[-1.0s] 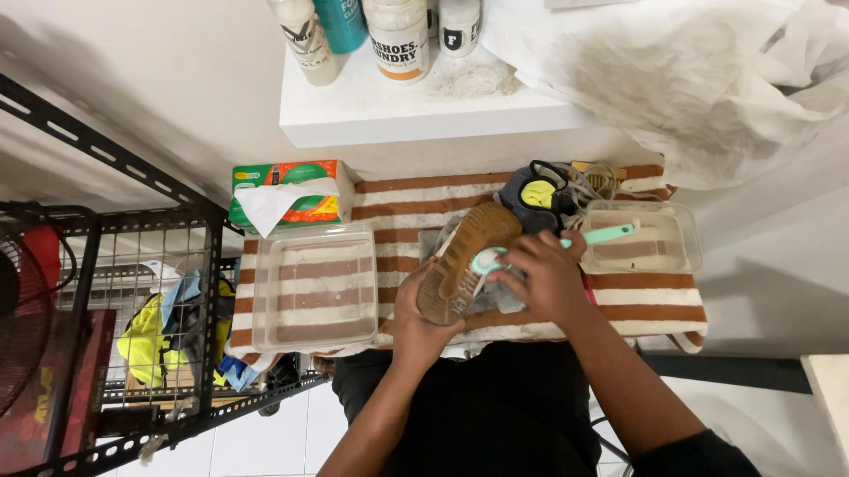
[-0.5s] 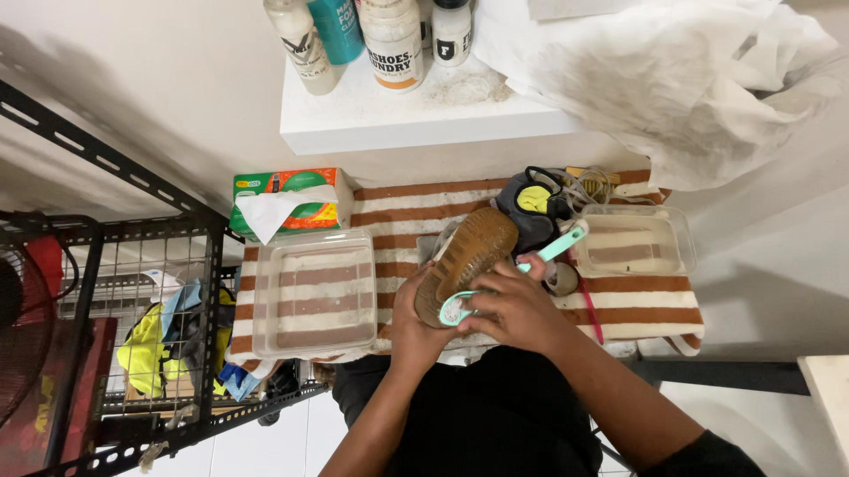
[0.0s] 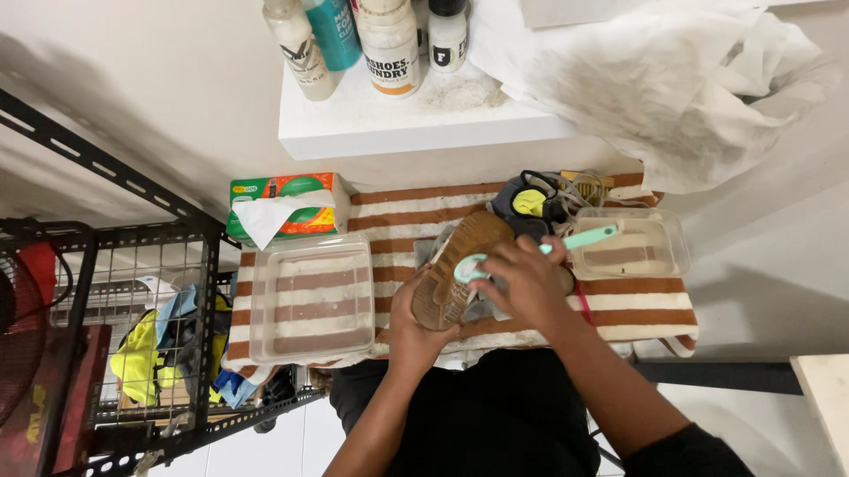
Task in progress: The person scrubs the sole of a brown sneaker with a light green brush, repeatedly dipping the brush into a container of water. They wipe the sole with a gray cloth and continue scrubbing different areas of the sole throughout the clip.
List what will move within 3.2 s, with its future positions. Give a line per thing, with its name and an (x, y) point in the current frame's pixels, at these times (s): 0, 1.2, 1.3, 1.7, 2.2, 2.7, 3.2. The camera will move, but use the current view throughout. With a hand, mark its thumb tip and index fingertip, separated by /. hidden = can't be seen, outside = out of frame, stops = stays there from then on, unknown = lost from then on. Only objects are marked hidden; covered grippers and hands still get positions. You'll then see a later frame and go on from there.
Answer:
light green scrub brush: (537, 250) (557, 234) (542, 237) (571, 236) (557, 258) (542, 277) (550, 283)
right hand: (471, 292)/(488, 284) (490, 256)/(508, 249) (483, 269)/(498, 256) (509, 255)/(525, 250) (495, 274)/(505, 270) (475, 300)/(487, 294) (476, 302)/(488, 291)

